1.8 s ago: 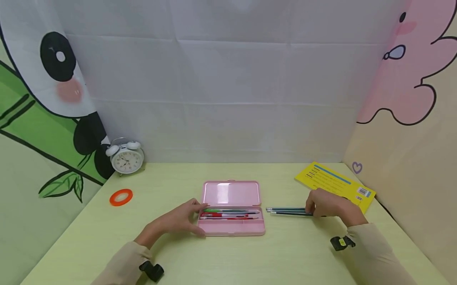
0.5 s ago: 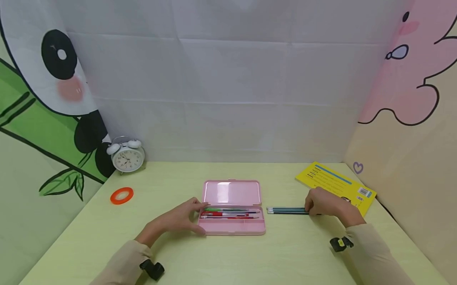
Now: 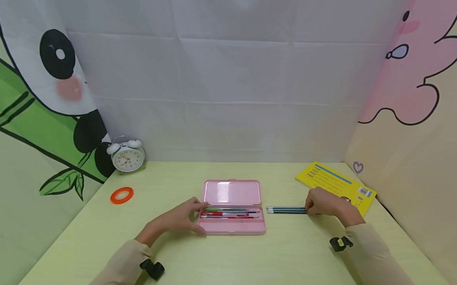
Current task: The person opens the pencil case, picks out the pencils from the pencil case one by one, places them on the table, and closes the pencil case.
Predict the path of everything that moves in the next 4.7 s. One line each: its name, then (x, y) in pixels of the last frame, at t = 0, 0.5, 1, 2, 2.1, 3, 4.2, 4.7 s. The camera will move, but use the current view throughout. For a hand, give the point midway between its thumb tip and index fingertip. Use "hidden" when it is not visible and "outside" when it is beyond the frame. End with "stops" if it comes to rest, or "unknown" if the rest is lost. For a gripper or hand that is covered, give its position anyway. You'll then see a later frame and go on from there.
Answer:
red pencil: (232, 217) (232, 217) (232, 217) (232, 217) (232, 217) (234, 213) (235, 206) (274, 201)
right hand: (298, 211) (298, 211) (296, 209) (243, 216) (242, 215) (236, 211) (236, 209) (271, 203)

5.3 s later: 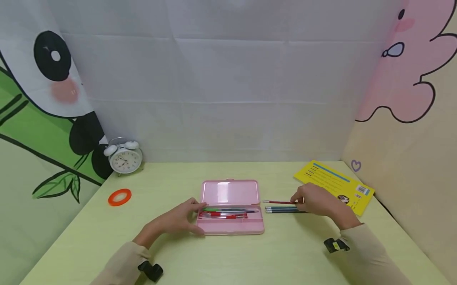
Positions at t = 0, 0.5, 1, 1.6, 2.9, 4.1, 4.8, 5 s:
red pencil: (292, 203) (297, 206) (295, 211) (298, 215) (296, 215) hidden (294, 215) (298, 215)
right hand: (286, 205) (294, 208) (292, 214) (289, 215) (286, 215) unknown

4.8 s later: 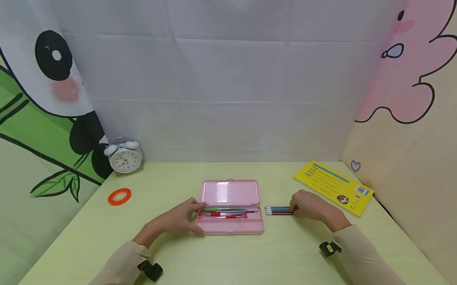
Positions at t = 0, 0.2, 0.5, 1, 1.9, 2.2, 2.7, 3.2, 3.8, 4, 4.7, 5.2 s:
dark blue pencil: (230, 211) (230, 211) (230, 211) (230, 211) (230, 211) (230, 211) (230, 212) (232, 211) (237, 207) (245, 203) (272, 203) (282, 203)
right hand: (285, 213) (285, 211) (279, 208) (246, 211) (238, 214) (237, 214) (238, 212) (239, 214) (244, 210) (247, 206) (271, 207) (281, 206)

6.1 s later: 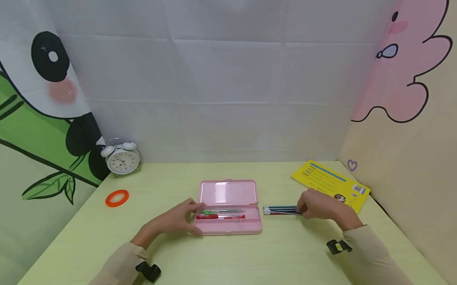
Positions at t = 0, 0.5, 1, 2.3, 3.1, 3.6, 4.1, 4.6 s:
dark blue pencil: (291, 213) (294, 217) (295, 218) (293, 217) (293, 220) (293, 224) (292, 220) (294, 219)
right hand: (292, 215) (294, 218) (295, 218) (291, 216) (289, 220) (290, 224) (287, 221) (287, 219)

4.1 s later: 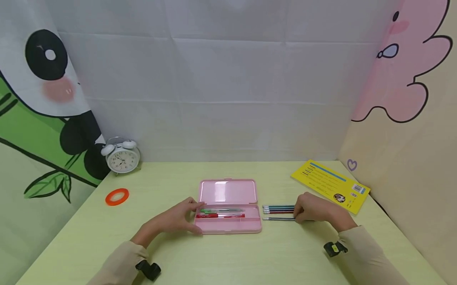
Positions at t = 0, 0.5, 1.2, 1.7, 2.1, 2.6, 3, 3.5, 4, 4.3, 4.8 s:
right hand: (287, 220) (287, 218) (286, 219) (285, 217) (284, 216) (284, 214) (284, 215) (284, 215) (279, 210) (263, 199) (251, 192)

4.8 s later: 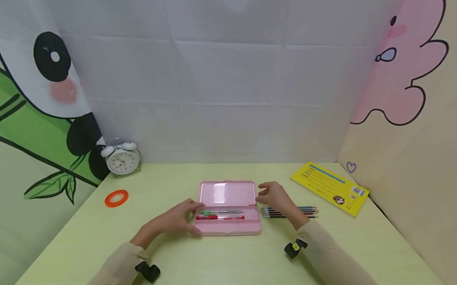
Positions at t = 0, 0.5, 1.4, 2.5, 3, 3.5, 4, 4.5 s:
right hand: (250, 194) (249, 196) (248, 199) (246, 214) (246, 217) (246, 219) stops

